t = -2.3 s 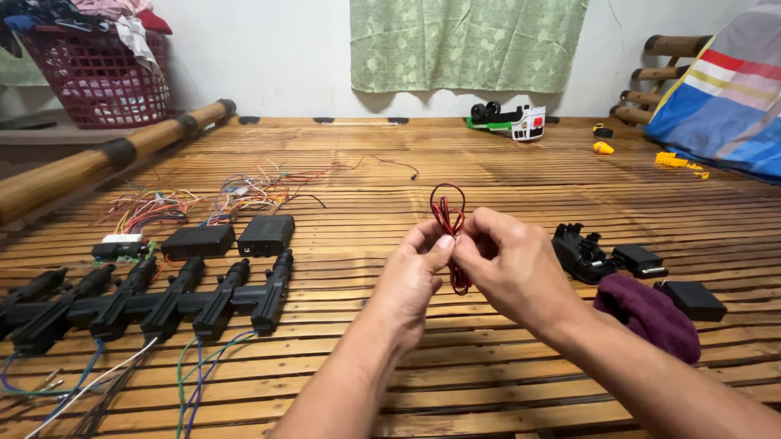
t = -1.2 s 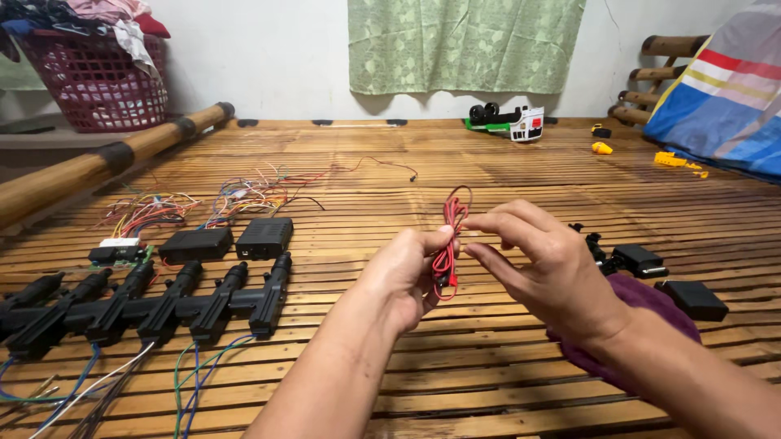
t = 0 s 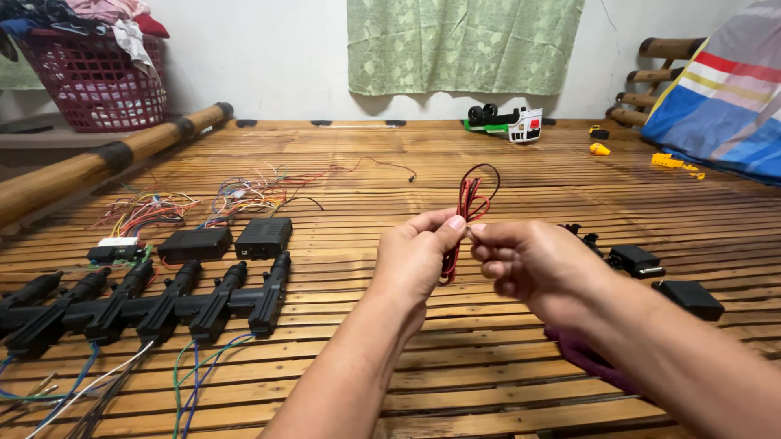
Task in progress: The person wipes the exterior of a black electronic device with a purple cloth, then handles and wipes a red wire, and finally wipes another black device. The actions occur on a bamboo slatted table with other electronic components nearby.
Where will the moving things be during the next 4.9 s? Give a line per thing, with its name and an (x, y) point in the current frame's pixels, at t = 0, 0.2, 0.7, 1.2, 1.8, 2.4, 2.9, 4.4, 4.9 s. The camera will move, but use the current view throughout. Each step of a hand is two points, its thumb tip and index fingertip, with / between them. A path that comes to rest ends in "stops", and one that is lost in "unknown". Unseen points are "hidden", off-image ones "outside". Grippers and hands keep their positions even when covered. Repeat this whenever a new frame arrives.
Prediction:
bundled red and black wire: (463, 226) (461, 226) (454, 233) (448, 241) (316, 281) (319, 276) (309, 294) stops
black plastic car door handle: (586, 240) (586, 240) (586, 240) (586, 240) (586, 240) (586, 240) (586, 240) (478, 262) (468, 281)
left hand: (459, 220)/(464, 217) (457, 222)/(464, 217) (451, 219)/(453, 236) (448, 231)/(453, 237) (321, 274)/(306, 285) (302, 282)/(302, 284) (447, 321)/(440, 297) (468, 296)/(445, 296) (470, 322)/(427, 273)
right hand: (478, 229)/(481, 241) (472, 232)/(477, 247) (467, 239)/(474, 227) (457, 239)/(452, 256) (450, 327)/(453, 310) (452, 327)/(451, 311) (457, 327)/(456, 311) (510, 273)/(499, 262) (527, 317)/(513, 307)

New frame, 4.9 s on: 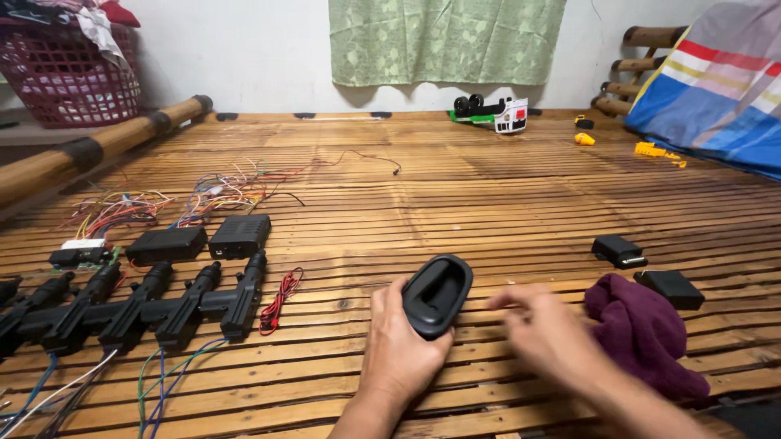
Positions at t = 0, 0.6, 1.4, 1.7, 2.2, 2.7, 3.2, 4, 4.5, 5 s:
black plastic car door handle: (436, 294) (451, 308) (437, 322) (434, 329) (450, 319) (469, 330) (483, 335) (442, 304) (438, 304) (431, 297)
purple cloth: (641, 330) (545, 338) (503, 344) (486, 360) (523, 339) (536, 417) (580, 350) (522, 346) (503, 344) (416, 344)
left hand: (450, 326)/(405, 275) (469, 336)/(411, 278) (463, 350)/(425, 302) (462, 350)/(426, 310) (465, 362)/(430, 297) (472, 383)/(449, 297) (465, 386)/(469, 297) (430, 339)/(411, 279) (430, 343)/(403, 291) (426, 333)/(402, 280)
right hand: (509, 316)/(495, 306) (522, 272)/(517, 263) (459, 292)/(449, 282) (434, 315)/(431, 307) (477, 343)/(464, 330) (508, 374)/(470, 348) (506, 381)/(477, 353) (451, 353)/(431, 318) (451, 346)/(430, 320) (424, 305)/(406, 275)

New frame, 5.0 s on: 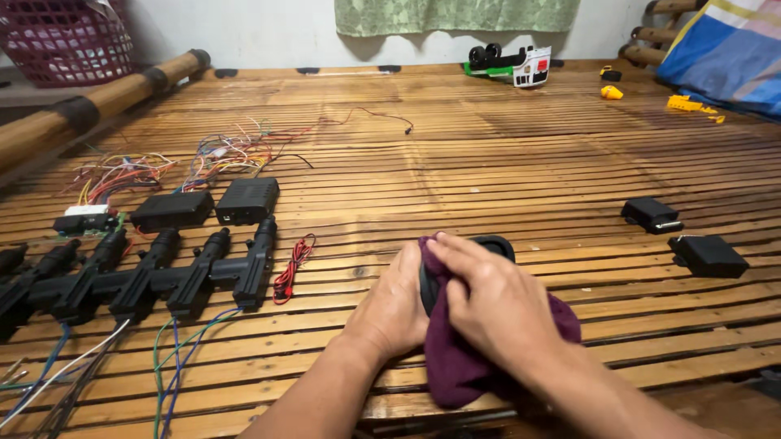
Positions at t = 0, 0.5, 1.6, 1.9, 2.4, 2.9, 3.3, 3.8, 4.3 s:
black plastic car door handle: (464, 271) (452, 284) (447, 288) (453, 282) (454, 283) (446, 286) (446, 285) (452, 285) (466, 280)
purple cloth: (476, 341) (501, 325) (531, 315) (523, 320) (520, 315) (508, 318) (537, 308) (524, 321) (522, 316)
left hand: (453, 308)/(427, 251) (457, 319)/(425, 268) (450, 313)/(425, 258) (455, 313)/(424, 266) (454, 316)/(424, 266) (456, 317)/(422, 267) (452, 300)/(428, 257) (452, 318)/(425, 267) (455, 321)/(424, 265)
right hand: (454, 280)/(434, 246) (488, 259)/(471, 233) (442, 268)/(440, 240) (478, 244)/(475, 229) (478, 249)/(473, 230) (461, 255)/(454, 230) (442, 269)/(433, 240) (466, 255)/(455, 237) (513, 248)/(511, 240)

